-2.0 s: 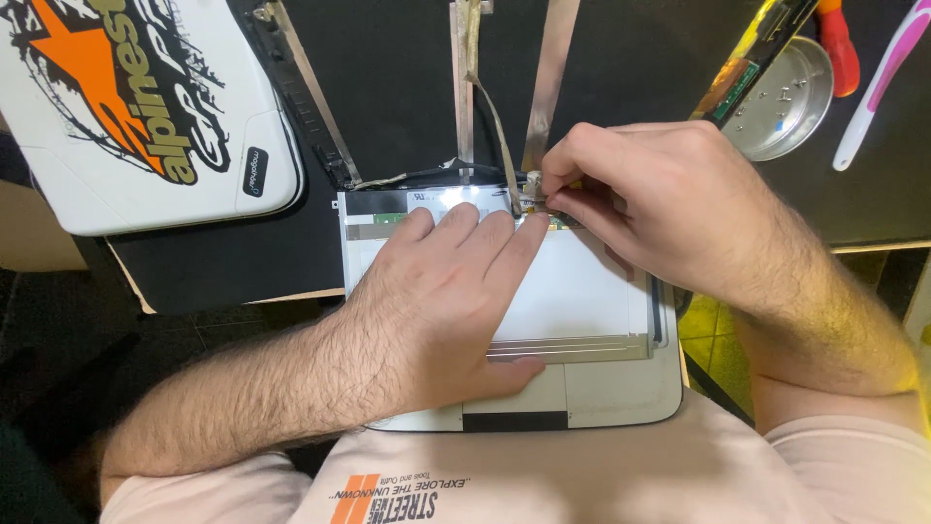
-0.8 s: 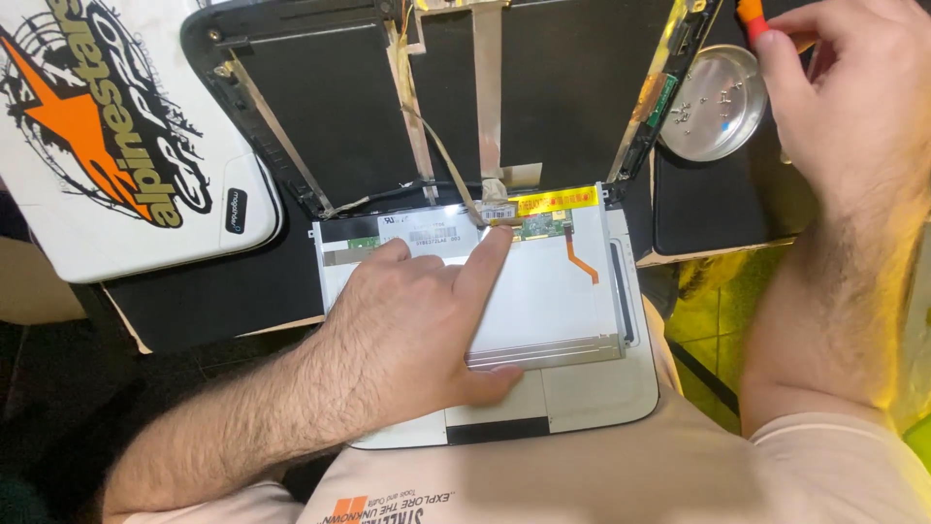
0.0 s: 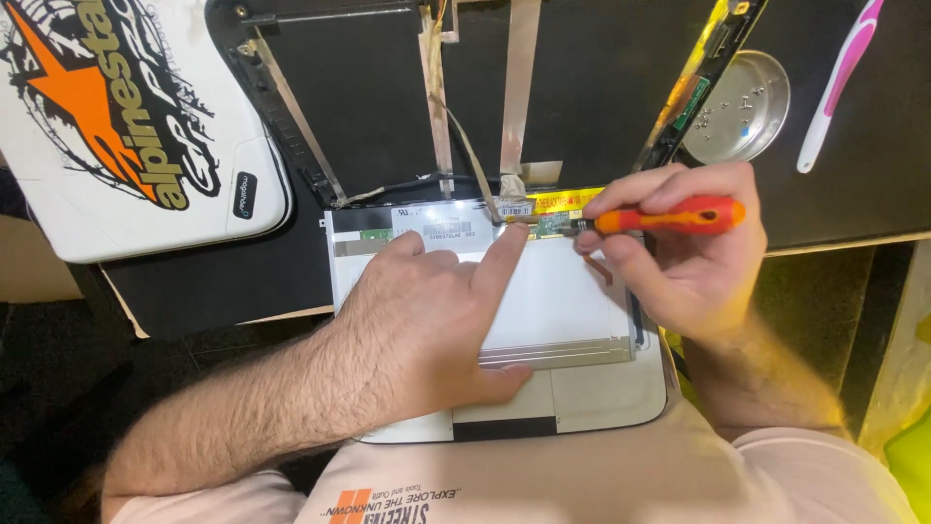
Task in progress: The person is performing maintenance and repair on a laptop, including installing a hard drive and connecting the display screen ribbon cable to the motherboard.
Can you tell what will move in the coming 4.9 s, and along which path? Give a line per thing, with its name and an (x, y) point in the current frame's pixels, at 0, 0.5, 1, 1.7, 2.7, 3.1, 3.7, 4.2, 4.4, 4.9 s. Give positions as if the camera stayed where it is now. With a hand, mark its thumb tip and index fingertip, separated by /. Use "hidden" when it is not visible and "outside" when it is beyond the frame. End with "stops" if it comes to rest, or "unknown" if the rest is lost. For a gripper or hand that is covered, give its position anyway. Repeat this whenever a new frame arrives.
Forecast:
red and orange screwdriver: (647, 220) (624, 219) (625, 215) (624, 211) (561, 218) (540, 210) (540, 195) (579, 179) (595, 181) (602, 188)
left hand: (529, 373)/(517, 226) (529, 370)/(516, 226) (527, 367)/(517, 226) (526, 369)/(516, 226) (537, 355)/(532, 235) (536, 352)/(526, 224) (526, 344)/(527, 229) (534, 353)/(524, 227) (528, 353)/(516, 225) (522, 360)/(514, 224)
right hand: (627, 232)/(665, 207) (586, 217)/(646, 201) (591, 214)/(647, 200) (588, 206)/(652, 194) (540, 245)/(593, 212) (536, 234)/(582, 196) (536, 212)/(581, 171) (574, 188)/(635, 152) (585, 188)/(649, 157) (578, 201)/(641, 168)

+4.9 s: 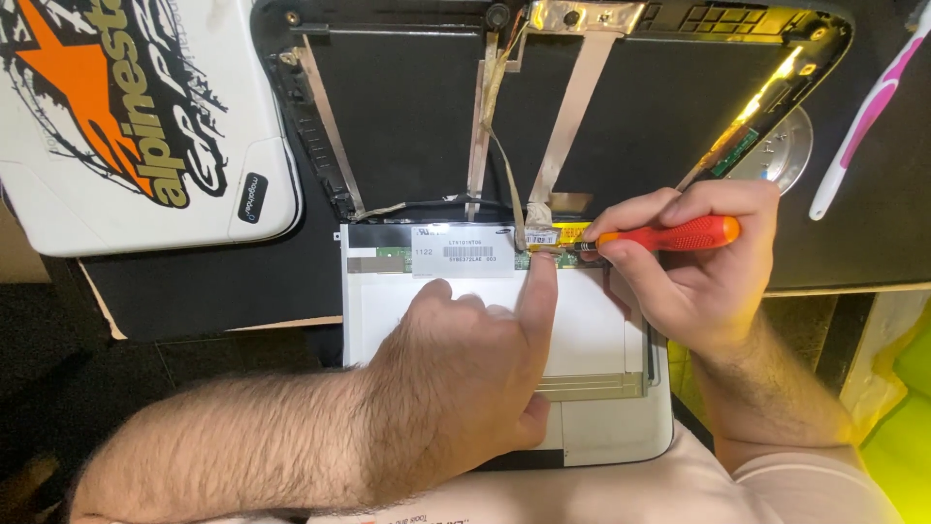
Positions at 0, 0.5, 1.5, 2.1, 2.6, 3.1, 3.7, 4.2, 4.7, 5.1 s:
red and orange screwdriver: (650, 239) (654, 237) (601, 262) (605, 259) (606, 249) (658, 247) (650, 243) stops
left hand: (532, 391)/(538, 254) (531, 387)/(539, 255) (548, 380)/(545, 266) (543, 378)/(549, 258) (530, 388)/(526, 253) (540, 400)/(526, 257) (540, 398)/(528, 258) stops
right hand: (611, 241)/(683, 217) (617, 240)/(690, 213) (554, 278)/(622, 264) (562, 272)/(628, 264) (571, 261)/(626, 234) (622, 247)/(701, 219) (615, 250)/(680, 220) (616, 247)/(684, 218) (610, 251)/(684, 221) (610, 255)/(682, 224)

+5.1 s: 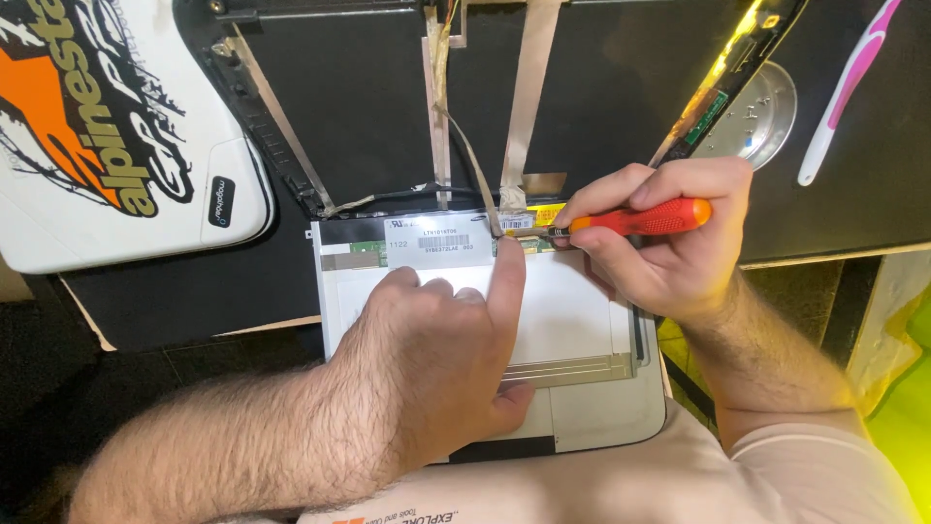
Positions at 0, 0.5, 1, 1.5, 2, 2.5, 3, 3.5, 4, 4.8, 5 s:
red and orange screwdriver: (620, 221) (616, 221) (613, 224) (613, 223) (634, 227) (593, 248) (585, 245) (728, 262) (890, 179) (911, 128) (911, 128)
laptop LCD screen panel: (474, 300) (473, 301) (472, 301) (471, 301) (477, 297) (479, 298) (479, 298) (480, 294) (492, 309) stops
left hand: (523, 381)/(504, 241) (529, 384)/(503, 243) (524, 382)/(503, 242) (525, 380)/(501, 242) (525, 396)/(499, 275) (532, 395)/(516, 256) (532, 391)/(511, 246) (528, 394)/(508, 261) (352, 299)/(336, 320) (316, 279)/(330, 274) (305, 287)/(324, 273)
right hand: (581, 235)/(651, 197) (578, 229)/(644, 195) (578, 240)/(644, 199) (576, 239)/(637, 200) (597, 235)/(672, 199) (547, 268)/(615, 251) (543, 261)/(605, 250) (689, 266)/(783, 237) (884, 167)/(917, 206) (653, 261)/(630, 260) (625, 270)/(614, 253)

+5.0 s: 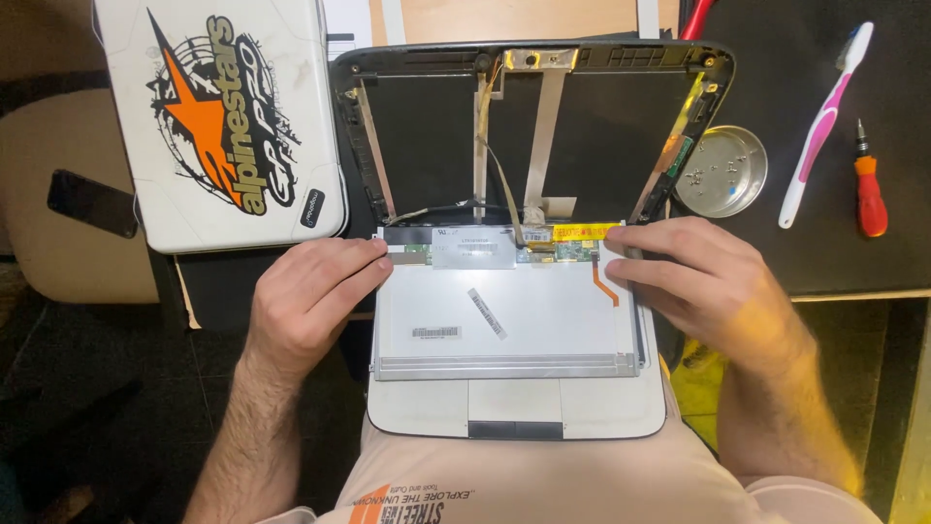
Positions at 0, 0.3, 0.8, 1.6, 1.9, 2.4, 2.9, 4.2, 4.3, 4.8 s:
laptop LCD screen panel: (506, 300) (507, 304) (500, 284) (511, 249) (531, 194) (534, 169) (535, 161) (522, 155) (522, 158) (514, 147)
open white disassembled laptop: (509, 217) (509, 217) (509, 217) (509, 217) (510, 262) (516, 256) (516, 252) (513, 249) stops
left hand: (368, 271)/(383, 262) (368, 262)/(378, 257) (372, 240)/(371, 238) (359, 214)/(373, 216) (359, 209)/(366, 194) (393, 234)/(371, 173) (393, 233)/(371, 170) (393, 228)/(374, 157) (393, 229)/(373, 155) (392, 227)/(371, 145)
right hand: (624, 283)/(613, 267) (638, 273)/(625, 264) (590, 299)/(593, 266) (578, 256)/(566, 243) (594, 248)/(608, 199) (589, 237)/(613, 167) (588, 217)/(663, 135) (613, 194)/(705, 112) (625, 198)/(696, 123) (633, 208)/(667, 117)

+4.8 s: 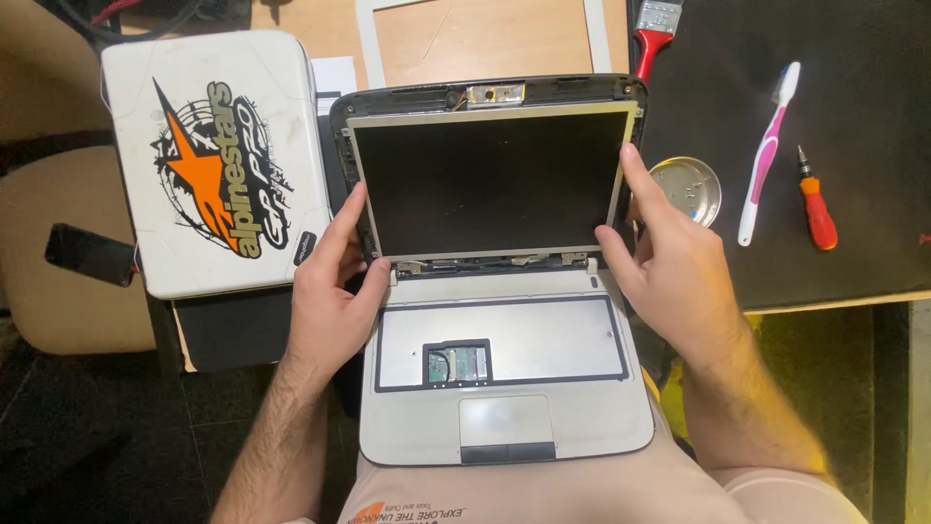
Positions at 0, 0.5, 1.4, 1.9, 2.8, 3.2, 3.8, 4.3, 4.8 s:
left hand: (382, 261)/(360, 187) (380, 259)/(354, 184) (373, 264)/(360, 178) (418, 259)/(321, 166) (449, 265)/(342, 153) (456, 262)/(357, 152) (453, 264)/(359, 155) (456, 264)/(361, 156) (465, 264)/(363, 154)
right hand: (606, 232)/(626, 150) (607, 236)/(623, 147) (608, 244)/(626, 153) (534, 291)/(513, 269) (514, 337)/(513, 270) (504, 366)/(513, 269) (493, 365)/(505, 268) (478, 361)/(493, 269) (474, 379)/(487, 269)

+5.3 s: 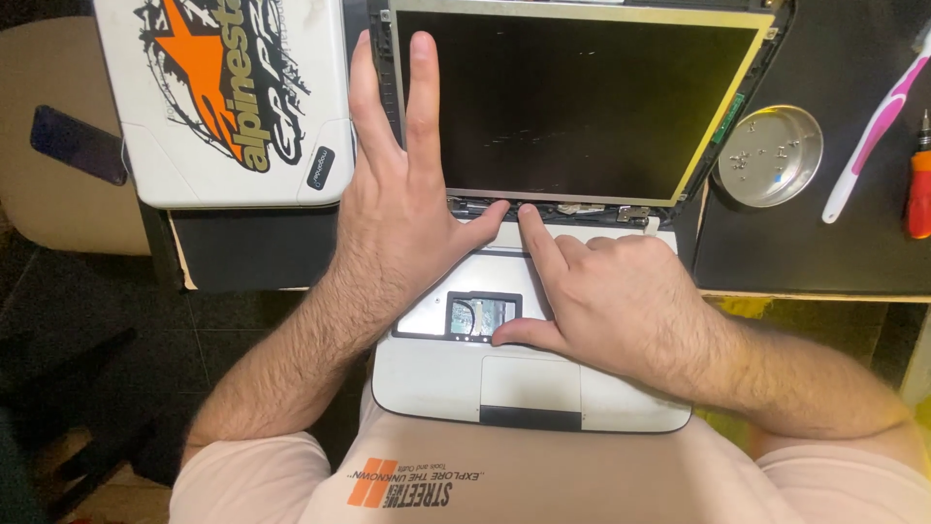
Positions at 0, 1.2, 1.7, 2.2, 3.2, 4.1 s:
laptop LCD screen panel: (567, 106) (561, 113) (561, 113) (565, 111) (553, 110) (545, 217)
open white disassembled laptop: (540, 223) (534, 230) (536, 222) (538, 226) (523, 224) (522, 304)
left hand: (509, 210)/(419, 47) (466, 191)/(353, 69) (391, 206)/(381, 147) (394, 202)/(378, 132) (381, 245)/(377, 158) (410, 323)/(396, 253)
right hand: (496, 339)/(530, 207) (545, 345)/(553, 241) (695, 244)/(699, 236) (665, 301)/(678, 246) (672, 285)/(696, 200) (656, 321)/(667, 260)

